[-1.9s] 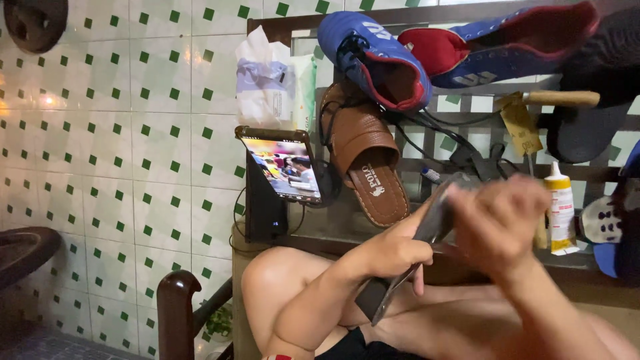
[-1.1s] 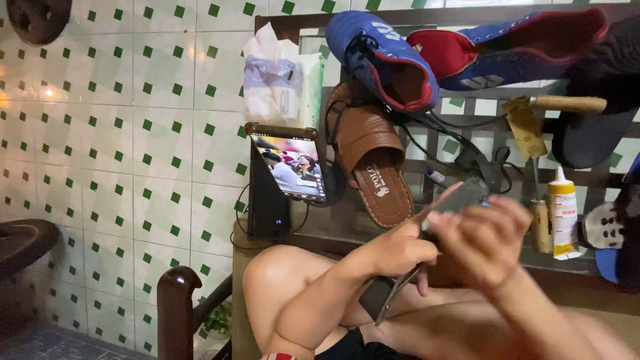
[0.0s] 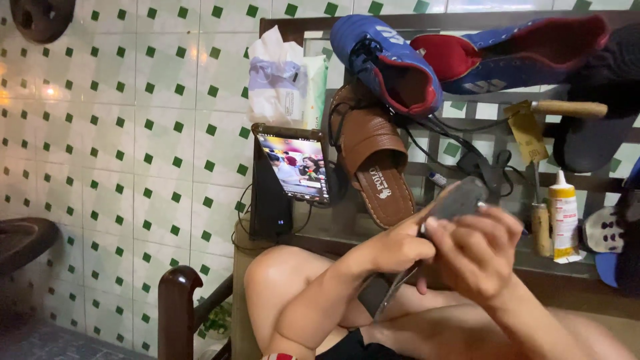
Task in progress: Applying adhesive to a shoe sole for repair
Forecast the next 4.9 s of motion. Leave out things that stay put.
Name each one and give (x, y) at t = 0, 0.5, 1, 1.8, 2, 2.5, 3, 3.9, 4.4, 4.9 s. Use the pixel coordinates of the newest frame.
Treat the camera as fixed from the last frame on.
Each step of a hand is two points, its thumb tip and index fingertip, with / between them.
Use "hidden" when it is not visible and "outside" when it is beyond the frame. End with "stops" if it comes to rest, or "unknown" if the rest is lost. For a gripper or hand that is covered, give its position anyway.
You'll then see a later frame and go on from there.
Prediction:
dark grey shoe sole with metal shank: (425, 243) (424, 246) (423, 237) (420, 238) (422, 238) (421, 233) (425, 232) (429, 240) (431, 236) (428, 230)
small brown piece of sandpaper: hidden hidden hidden hidden hidden hidden hidden hidden (489, 175) (465, 213)
left hand: (431, 256)/(455, 185) (434, 261)/(459, 193) (424, 250)/(452, 184) (422, 250)/(453, 189) (426, 249)/(457, 194) (425, 245)/(450, 183) (427, 246)/(455, 191) (435, 252)/(461, 194) (430, 253)/(469, 190) (421, 235)/(472, 216)
right hand: (445, 222)/(438, 213) (473, 190)/(461, 184) (454, 212)/(445, 204) (458, 203)/(449, 192) (460, 197)/(451, 188) (464, 195)/(459, 182) (454, 208)/(444, 201) (465, 206)/(456, 193) (510, 185)/(501, 174) (479, 222)/(489, 210)

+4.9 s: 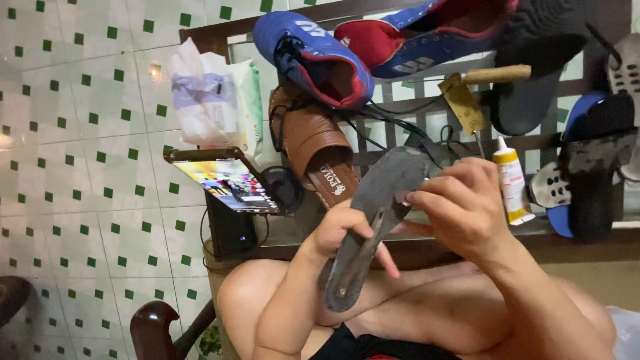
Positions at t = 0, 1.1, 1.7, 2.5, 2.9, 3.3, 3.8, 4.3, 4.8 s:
dark grey shoe sole with metal shank: (372, 222) (373, 217) (373, 215) (368, 214) (369, 219) (373, 215) (372, 212) (370, 215) (373, 209)
left hand: (364, 229)/(412, 200) (370, 214)/(376, 227) (371, 208)/(376, 217) (361, 208)/(389, 217) (360, 177)/(404, 191) (362, 174)/(404, 189) (359, 174)/(400, 185) (359, 173)/(402, 183) (363, 171)/(407, 187)
right hand: (418, 205)/(424, 192) (395, 216)/(401, 205) (393, 212)/(399, 202) (407, 205)/(408, 199) (394, 220)/(401, 210) (399, 215)/(398, 200) (393, 214)/(395, 203) stops

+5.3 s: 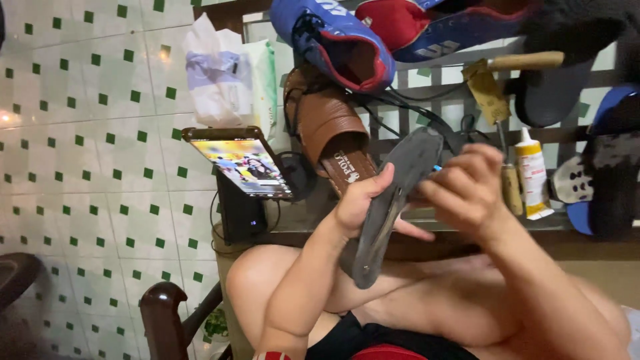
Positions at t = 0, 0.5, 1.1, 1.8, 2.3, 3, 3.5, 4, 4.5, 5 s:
dark grey shoe sole with metal shank: (392, 203) (396, 201) (397, 198) (394, 200) (398, 189) (396, 179) (397, 183) (386, 183) (414, 204) (443, 165)
small brown piece of sandpaper: hidden hidden (411, 206) hidden hidden (415, 222) (412, 235) (458, 169) (472, 164) (516, 144)
left hand: (384, 165)/(424, 174) (384, 159)/(425, 175) (383, 156)/(423, 176) (379, 160)/(430, 173) (382, 159)/(431, 158) (371, 158)/(427, 150) (374, 158)/(438, 161) (360, 154)/(419, 181) (433, 213)/(432, 191) (434, 221)/(433, 193)
right hand: (413, 201)/(421, 188) (407, 213)/(410, 204) (414, 213)/(410, 204) (413, 200)/(407, 197) (428, 236)/(416, 225) (425, 225)/(427, 218) (418, 237)/(420, 231) (465, 173)/(464, 163) (443, 167)/(450, 160) (490, 139)/(486, 143)

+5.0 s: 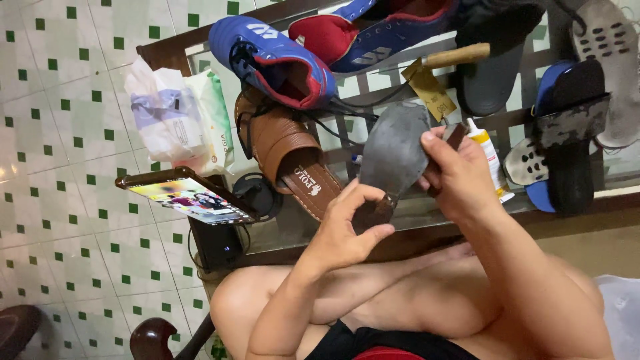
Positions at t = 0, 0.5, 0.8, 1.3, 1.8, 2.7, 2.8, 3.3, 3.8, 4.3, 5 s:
dark grey shoe sole with metal shank: (388, 168) (391, 170) (386, 174) (381, 177) (372, 177) (366, 191) (365, 190) (366, 188) stops
small brown piece of sandpaper: (453, 138) (456, 133) (454, 138) (452, 141) (447, 158) (387, 191) (386, 190) (380, 184) (383, 181) (385, 178) (384, 185)
left hand: (387, 223)/(380, 197) (384, 226)/(382, 216) (385, 238)/(367, 217) (380, 209)/(364, 167) (366, 194)/(365, 180) (361, 204)/(362, 190) (360, 205)/(361, 189) (363, 205)/(364, 187) stops
right hand: (429, 136)/(426, 140) (429, 132)/(429, 138) (426, 136)/(427, 139) (424, 140)/(424, 140) (458, 132)/(431, 138) (392, 191)/(382, 192) (387, 194)/(380, 195) (382, 192)/(379, 191) (385, 193)/(381, 191) (384, 193)/(385, 192) (380, 198)/(381, 197)

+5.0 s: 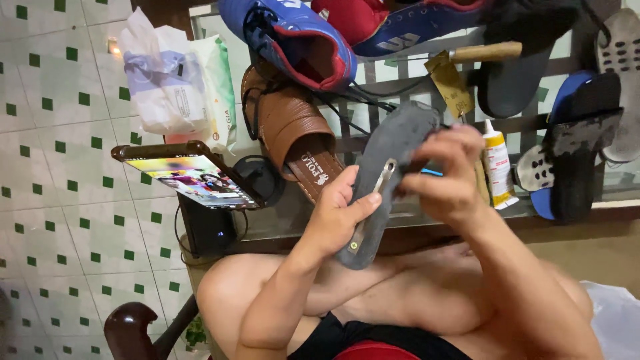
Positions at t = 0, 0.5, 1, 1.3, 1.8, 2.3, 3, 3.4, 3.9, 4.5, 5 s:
dark grey shoe sole with metal shank: (384, 180) (388, 180) (387, 179) (388, 180) (385, 188) (374, 203) (371, 217) (372, 215) (376, 215) (386, 215) (389, 218)
small brown piece of sandpaper: (405, 182) (394, 219) (386, 237) (386, 233) (451, 134) (420, 171) (420, 170) (420, 169) (404, 179) (423, 158) (416, 165)
left hand: (378, 198)/(382, 179) (379, 196)/(382, 182) (379, 197)/(383, 175) (379, 196)/(383, 174) (377, 204)/(383, 183) (372, 220)/(404, 179) (374, 230)/(391, 181) (378, 231)/(392, 180) (383, 231)/(394, 174) (395, 234)/(404, 170) (396, 237)/(403, 164)
right hand: (399, 195)/(400, 193) (393, 219)/(391, 220) (391, 233)/(384, 237) (389, 227)/(384, 233) (441, 144)/(438, 144) (421, 172)/(421, 166) (404, 206)/(398, 208) (427, 172)/(424, 172) (409, 171)/(404, 175) (418, 160)/(413, 160) (418, 167)/(412, 165)

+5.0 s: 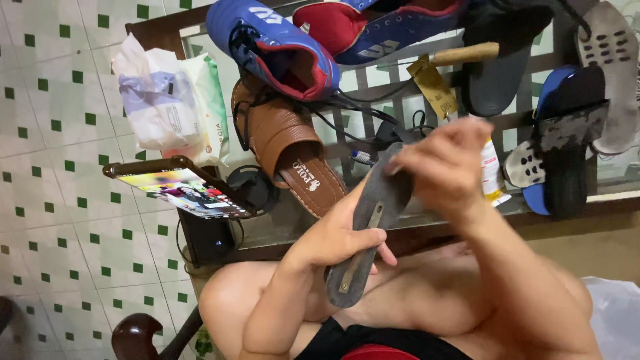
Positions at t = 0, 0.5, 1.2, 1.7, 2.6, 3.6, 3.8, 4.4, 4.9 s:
dark grey shoe sole with metal shank: (374, 220) (376, 223) (361, 206) (344, 205) (305, 196) (317, 197) (325, 199) (355, 206) (350, 204)
small brown piece of sandpaper: (390, 167) (395, 164) (374, 177) (360, 186) (360, 186) (360, 186) (360, 186) (360, 186) (393, 177)
blue and white toothbrush: hidden hidden (420, 174) (399, 171) (415, 172) (452, 174) (432, 186) (468, 159) hidden
left hand: (381, 238)/(387, 166) (383, 241)/(386, 164) (365, 228)/(372, 191) (354, 227)/(359, 206) (321, 221)/(325, 201) (330, 223)/(335, 203) (336, 220)/(343, 207) (365, 217)/(372, 190) (359, 211)/(366, 172)
right hand: (399, 169)/(392, 167) (397, 169)/(396, 165) (400, 169)/(401, 165) (402, 164)/(405, 153) (435, 181)/(434, 174) (474, 174)/(475, 172) (455, 185)/(454, 178) (393, 181)/(386, 169) (408, 178)/(399, 172)

